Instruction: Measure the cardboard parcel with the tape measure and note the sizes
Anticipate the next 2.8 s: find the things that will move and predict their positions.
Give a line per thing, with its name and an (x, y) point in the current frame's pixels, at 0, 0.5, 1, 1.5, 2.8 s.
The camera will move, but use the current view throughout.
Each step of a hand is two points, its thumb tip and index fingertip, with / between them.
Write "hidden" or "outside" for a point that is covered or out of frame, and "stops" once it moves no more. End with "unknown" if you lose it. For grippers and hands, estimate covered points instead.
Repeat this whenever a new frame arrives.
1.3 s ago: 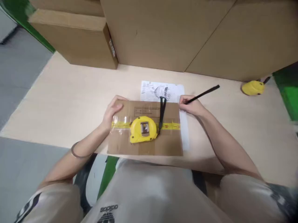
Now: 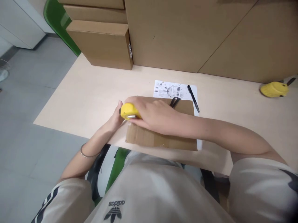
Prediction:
yellow tape measure with black strap: (129, 111) (218, 118) (139, 113) (199, 151) (202, 141)
left hand: (121, 99)/(139, 107) (134, 113)/(141, 107) (129, 104)/(140, 104) (164, 157)/(174, 139) (155, 163)/(166, 146)
right hand: (130, 117)/(126, 104) (210, 127)/(213, 116) (140, 121)/(136, 110) (201, 156)/(193, 151) (203, 147)/(194, 127)

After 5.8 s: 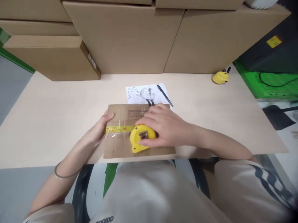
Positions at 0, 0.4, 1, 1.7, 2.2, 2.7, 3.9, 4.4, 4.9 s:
yellow tape measure with black strap: (142, 137) (155, 130) stops
taped cardboard parcel: (140, 130) (140, 127) (150, 129) (149, 125) stops
black pen: (165, 95) (162, 92) (195, 99) (197, 98) (199, 98) (195, 98) (197, 99) stops
left hand: (115, 112)/(124, 111) (114, 111)/(119, 109) (129, 107)/(133, 106) (124, 107)/(128, 105) (124, 106)/(128, 105) (125, 106)/(128, 104) (124, 105)/(127, 104) stops
right hand: (138, 146)/(136, 129) (162, 97)/(166, 97) (172, 98)/(177, 100) (173, 101)/(171, 99) (172, 103)/(170, 101) (170, 106)/(169, 103) (173, 104)/(171, 101) (173, 106)/(181, 108) (174, 105)/(183, 107)

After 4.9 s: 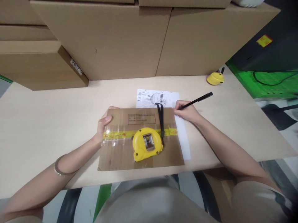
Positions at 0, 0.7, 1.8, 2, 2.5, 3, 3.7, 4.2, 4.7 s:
yellow tape measure with black strap: (148, 143) (148, 143) (148, 143) (148, 143) (122, 129) (186, 123) (107, 132) (167, 162) (153, 91)
black pen: (195, 101) (195, 100) (173, 101) (163, 102) stops
left hand: (110, 114)/(116, 112) (111, 115)/(117, 112) (112, 115)/(114, 104) (104, 118)/(117, 117) (96, 116)/(119, 119) (112, 127)/(122, 118) (87, 114)/(116, 118) (144, 185)/(144, 165) (146, 180)/(161, 166)
right hand: (170, 110)/(179, 111) (169, 107)/(169, 106) (173, 106)/(184, 112) (177, 111)/(171, 104) (118, 143)/(108, 121) (180, 136)/(176, 118) (115, 137)/(99, 127) (169, 164)/(156, 166) (154, 98)/(140, 89)

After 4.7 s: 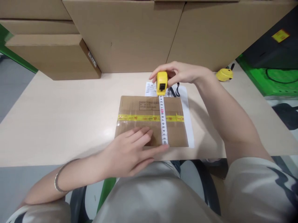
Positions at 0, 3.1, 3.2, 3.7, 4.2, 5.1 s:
yellow tape measure with black strap: (162, 82) (148, 113) (144, 122) (153, 115) stops
taped cardboard parcel: (151, 120) (142, 124) (141, 123) (144, 119) (155, 119) (147, 123)
black pen: (172, 92) (172, 92) (172, 92) (172, 92) (172, 92) (208, 96)
left hand: (153, 156)/(167, 146) (116, 105)/(129, 101) (119, 102)/(127, 106) (119, 102)/(121, 103) (128, 102)/(128, 102) (122, 104)/(127, 97)
right hand: (163, 88)/(150, 80) (138, 125)/(135, 99) (136, 128)/(136, 115) (178, 99)/(184, 101) (177, 105)/(177, 103) (176, 104)/(185, 104)

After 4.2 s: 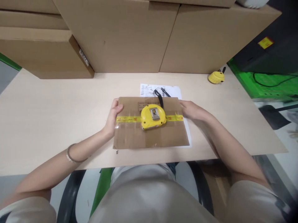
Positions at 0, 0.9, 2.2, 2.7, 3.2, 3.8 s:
taped cardboard parcel: (150, 121) (143, 124) stops
black pen: (166, 93) (202, 99) (195, 96) (197, 97) stops
left hand: (122, 104)/(123, 104) (116, 106)/(121, 99) (117, 106)/(121, 99) (117, 106)/(120, 99) (118, 106)/(122, 97) (118, 106)/(121, 105)
right hand: (172, 106)/(172, 105) (172, 105)/(181, 106) stops

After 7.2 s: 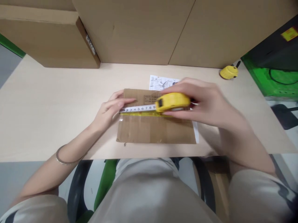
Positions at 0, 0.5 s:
yellow tape measure with black strap: (173, 102) (189, 124)
left hand: (123, 102)/(132, 101) (141, 155)/(151, 129)
right hand: (168, 115)/(160, 97) (187, 137)/(176, 122)

